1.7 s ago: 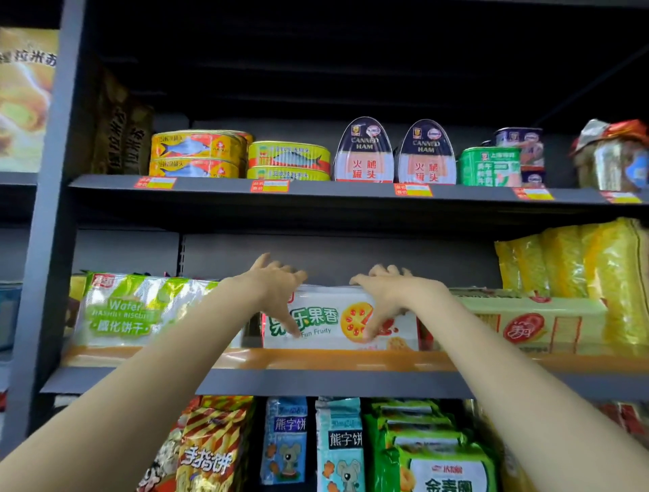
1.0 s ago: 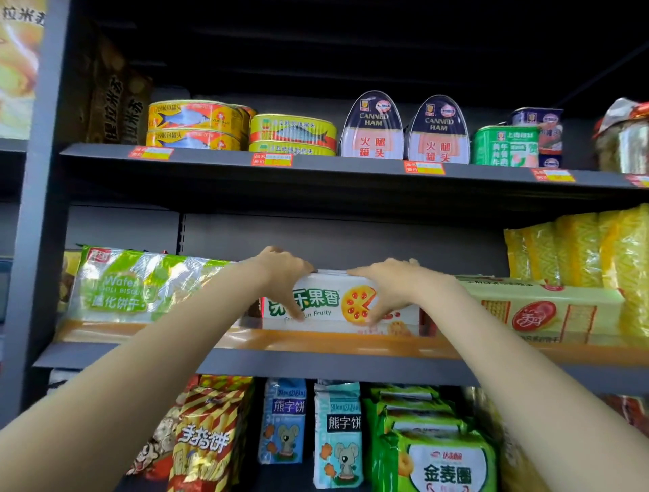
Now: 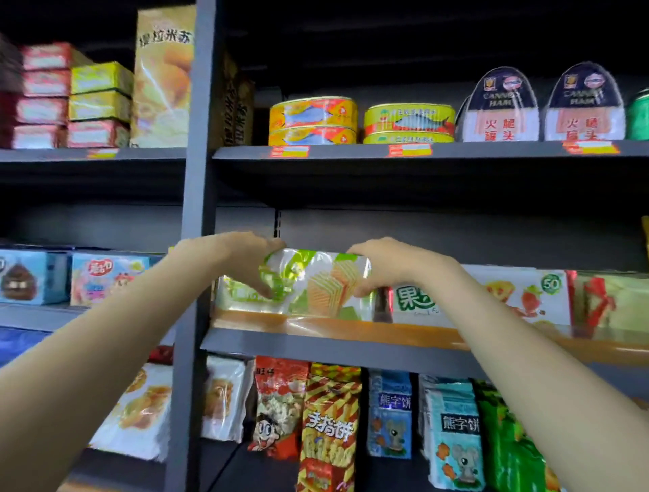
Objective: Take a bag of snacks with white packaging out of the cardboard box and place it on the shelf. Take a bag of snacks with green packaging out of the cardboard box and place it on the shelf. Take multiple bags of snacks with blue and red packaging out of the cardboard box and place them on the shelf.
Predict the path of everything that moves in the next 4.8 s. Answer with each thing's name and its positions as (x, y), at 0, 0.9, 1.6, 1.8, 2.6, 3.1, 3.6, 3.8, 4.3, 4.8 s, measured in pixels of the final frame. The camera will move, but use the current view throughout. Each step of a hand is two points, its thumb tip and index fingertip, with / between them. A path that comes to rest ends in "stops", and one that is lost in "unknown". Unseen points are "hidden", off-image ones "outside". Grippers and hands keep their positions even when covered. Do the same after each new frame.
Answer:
green and white wafer pack: (296, 285) (299, 281) (286, 277) (288, 283) (284, 282) (286, 284) (283, 284) (276, 283) (277, 282) hidden
left hand: (275, 298)/(284, 245) (250, 273)/(277, 236) (266, 292)/(279, 248) (269, 299)/(287, 248) (281, 290)/(306, 232) (293, 255)/(310, 242) (293, 280)/(300, 241) (288, 273)/(294, 246) (300, 313)/(311, 291) outside
right hand: (347, 292)/(341, 251) (360, 281)/(349, 249) (337, 285)/(332, 248) (348, 292)/(334, 254) (332, 288)/(322, 240) (350, 251)/(339, 251) (345, 275)/(344, 246) (354, 274)/(351, 241) (406, 295)/(373, 257) outside

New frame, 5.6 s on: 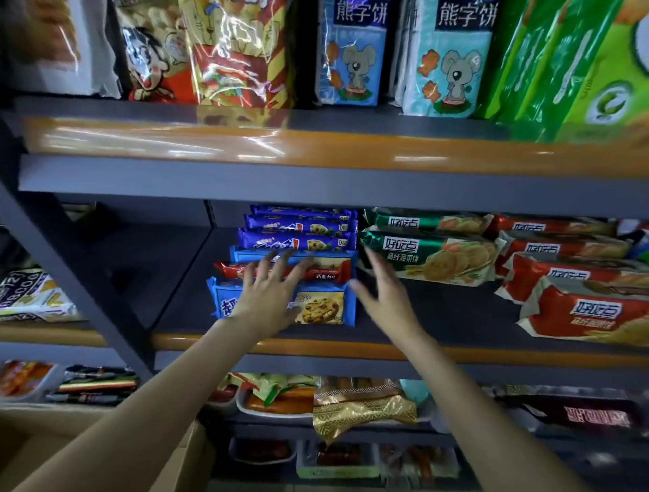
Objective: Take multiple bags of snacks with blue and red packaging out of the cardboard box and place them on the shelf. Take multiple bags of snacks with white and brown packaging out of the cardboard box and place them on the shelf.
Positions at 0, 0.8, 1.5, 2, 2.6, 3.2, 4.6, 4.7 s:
left hand: (303, 299)/(308, 246) (400, 268)/(415, 224) (589, 308)/(580, 273) outside outside outside outside outside
right hand: (348, 280)/(366, 242) (459, 263)/(484, 223) outside outside outside outside outside outside

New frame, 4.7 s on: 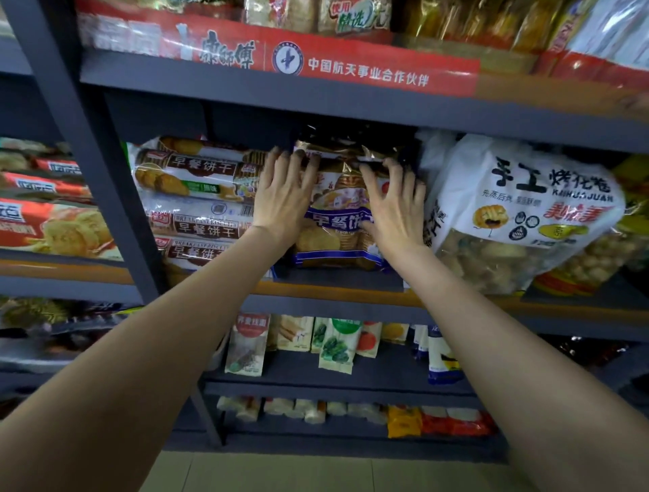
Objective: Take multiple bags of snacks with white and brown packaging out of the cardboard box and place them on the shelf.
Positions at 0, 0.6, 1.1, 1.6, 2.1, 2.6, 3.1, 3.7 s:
blue and gold biscuit bag: (339, 213) (344, 216) (353, 214) stops
white baked roll snack bag: (515, 213) (515, 213) (498, 229) (486, 226) (491, 223) (491, 223) (491, 223) (505, 227)
yellow bag of round snacks: (603, 243) (603, 243) (603, 243) (603, 243) (601, 232) (602, 235) (631, 237) outside
left hand: (313, 209)/(312, 145) (312, 202)/(308, 155) (464, 245)/(461, 166) (460, 234)/(436, 167) (600, 261)/(590, 218) (562, 221)/(568, 228) (589, 243)/(570, 225) (488, 257)/(519, 203)
right hand: (368, 227)/(371, 166) (374, 248)/(374, 181) (523, 238)/(573, 185) (508, 237)/(547, 167) (638, 245)/outside (643, 257)/(629, 255) outside (562, 272)/(564, 218)

